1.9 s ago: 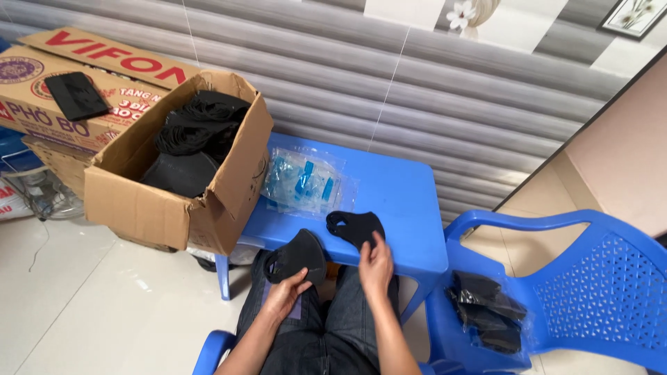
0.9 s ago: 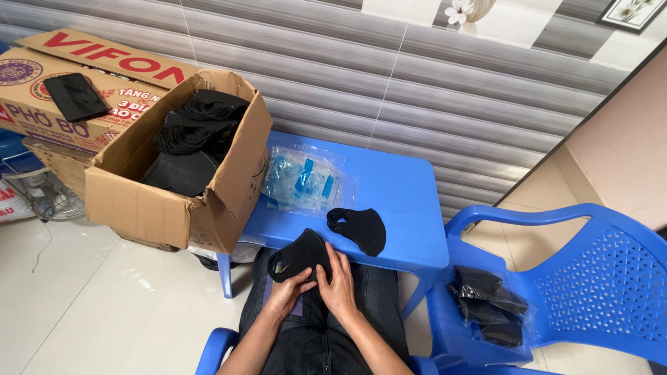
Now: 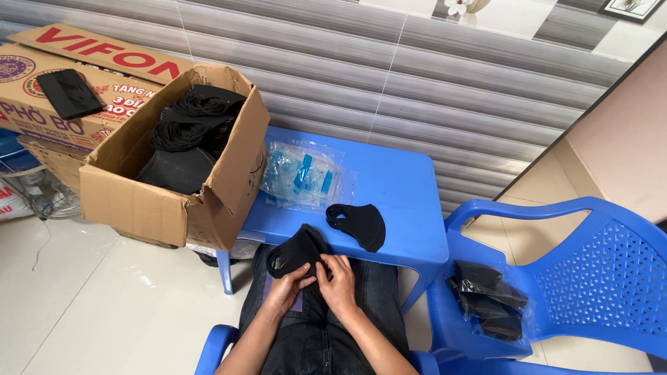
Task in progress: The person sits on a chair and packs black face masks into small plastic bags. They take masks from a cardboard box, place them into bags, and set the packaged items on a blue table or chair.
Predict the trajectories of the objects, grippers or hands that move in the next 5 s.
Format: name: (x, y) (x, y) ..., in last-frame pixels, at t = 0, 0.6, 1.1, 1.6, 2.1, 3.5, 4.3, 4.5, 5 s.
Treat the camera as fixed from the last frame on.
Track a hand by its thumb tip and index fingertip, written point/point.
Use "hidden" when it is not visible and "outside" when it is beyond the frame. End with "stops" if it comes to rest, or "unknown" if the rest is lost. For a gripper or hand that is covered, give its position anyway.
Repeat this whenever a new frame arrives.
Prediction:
black face mask: (315, 242) (346, 211) (357, 222) stops
right hand: (318, 263)/(319, 256) (357, 229)/(361, 227) (372, 233)/(381, 225) (371, 234)/(379, 224) (371, 232)/(377, 221) (319, 260)/(327, 235) (317, 256)/(321, 247) stops

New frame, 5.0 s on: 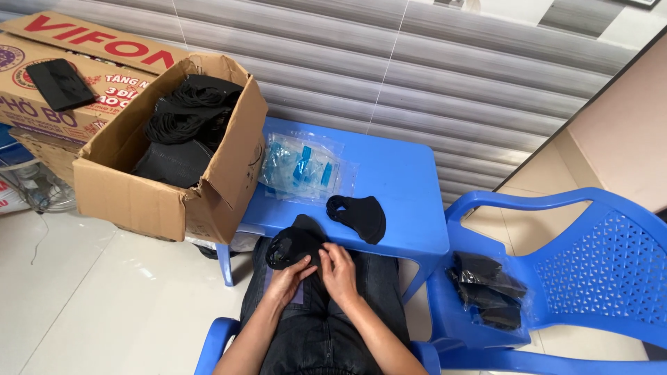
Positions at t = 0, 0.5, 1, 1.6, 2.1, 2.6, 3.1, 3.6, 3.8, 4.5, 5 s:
black face mask: (310, 229) (357, 211) (357, 214) (357, 215) (361, 216) (361, 216) (361, 216) (361, 216) (361, 216) hidden hidden
black face mask: hidden hidden hidden hidden hidden hidden (312, 234) (309, 235) (340, 216) (356, 212) (355, 213)
right hand: (321, 252)/(321, 244) (368, 223)/(375, 219) (370, 228)/(378, 217) (370, 229)/(378, 218) (318, 254)/(327, 229) (318, 255)/(323, 231) (316, 257)/(315, 246) (324, 249)/(322, 246) (347, 228)/(350, 225) (371, 222)/(381, 214) (360, 229)/(368, 213)

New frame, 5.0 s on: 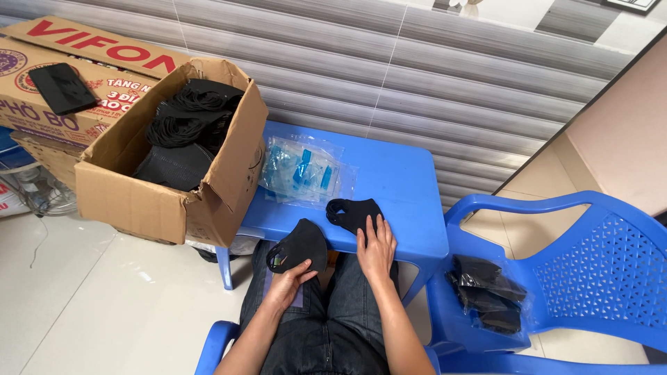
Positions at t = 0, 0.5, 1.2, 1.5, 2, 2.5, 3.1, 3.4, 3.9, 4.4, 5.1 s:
black face mask: hidden hidden hidden hidden (311, 232) (315, 231) (356, 214) stops
right hand: (360, 231)/(368, 215) (358, 232)/(367, 214) (317, 258)/(325, 233) (318, 257)/(319, 238) (318, 257)/(318, 248) (340, 232)/(339, 227) (374, 224)/(382, 217) (365, 227)/(375, 215) (367, 227)/(374, 218) (364, 228)/(369, 215) (320, 251)/(322, 237)

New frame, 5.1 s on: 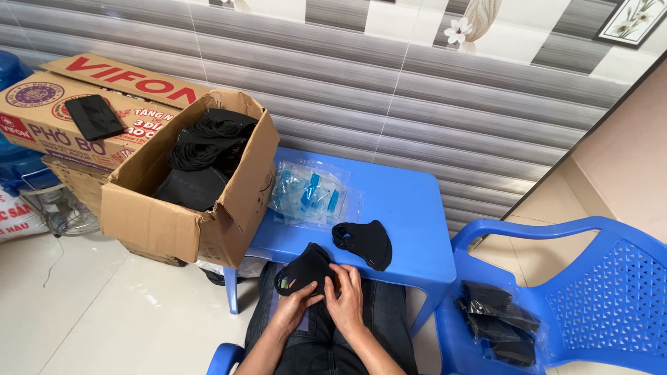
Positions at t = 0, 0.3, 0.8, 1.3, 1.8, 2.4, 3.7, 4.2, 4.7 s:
stack of black face masks: (304, 270) (302, 272) (305, 272) (306, 273) (307, 274) (307, 273) (322, 258) (318, 255) (304, 255)
black face mask: hidden hidden hidden hidden (322, 249) (365, 229) stops
left hand: (316, 285)/(312, 279) (315, 284)/(313, 278) (319, 285)/(314, 275) (321, 286)/(316, 277) (324, 282)/(317, 273) (315, 289)/(314, 286) (332, 269)/(325, 267) (326, 272)/(317, 263) (315, 276)/(314, 273)
right hand: (328, 278)/(330, 264) (323, 283)/(324, 275) (327, 283)/(331, 277) (329, 282)/(329, 267) (338, 265)/(337, 258) (378, 239)/(385, 231) (363, 253)/(369, 232) (337, 265)/(351, 241) (328, 254)/(330, 247)

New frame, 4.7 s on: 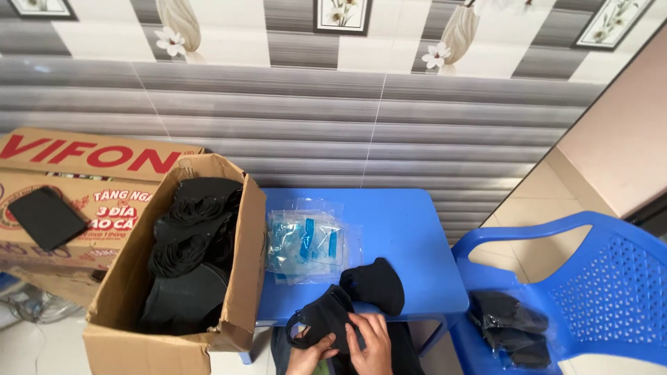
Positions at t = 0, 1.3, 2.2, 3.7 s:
stack of black face masks: (321, 321) (332, 322) (306, 316) (326, 312)
black face mask: hidden (355, 300) (371, 280) (372, 275)
left hand: (334, 334)/(332, 330) (348, 332)/(344, 328) (319, 327)/(313, 320) (335, 320)/(331, 315)
right hand: (349, 325)/(349, 316) (360, 303)/(358, 298) (388, 289)/(392, 284) (369, 297)/(371, 279)

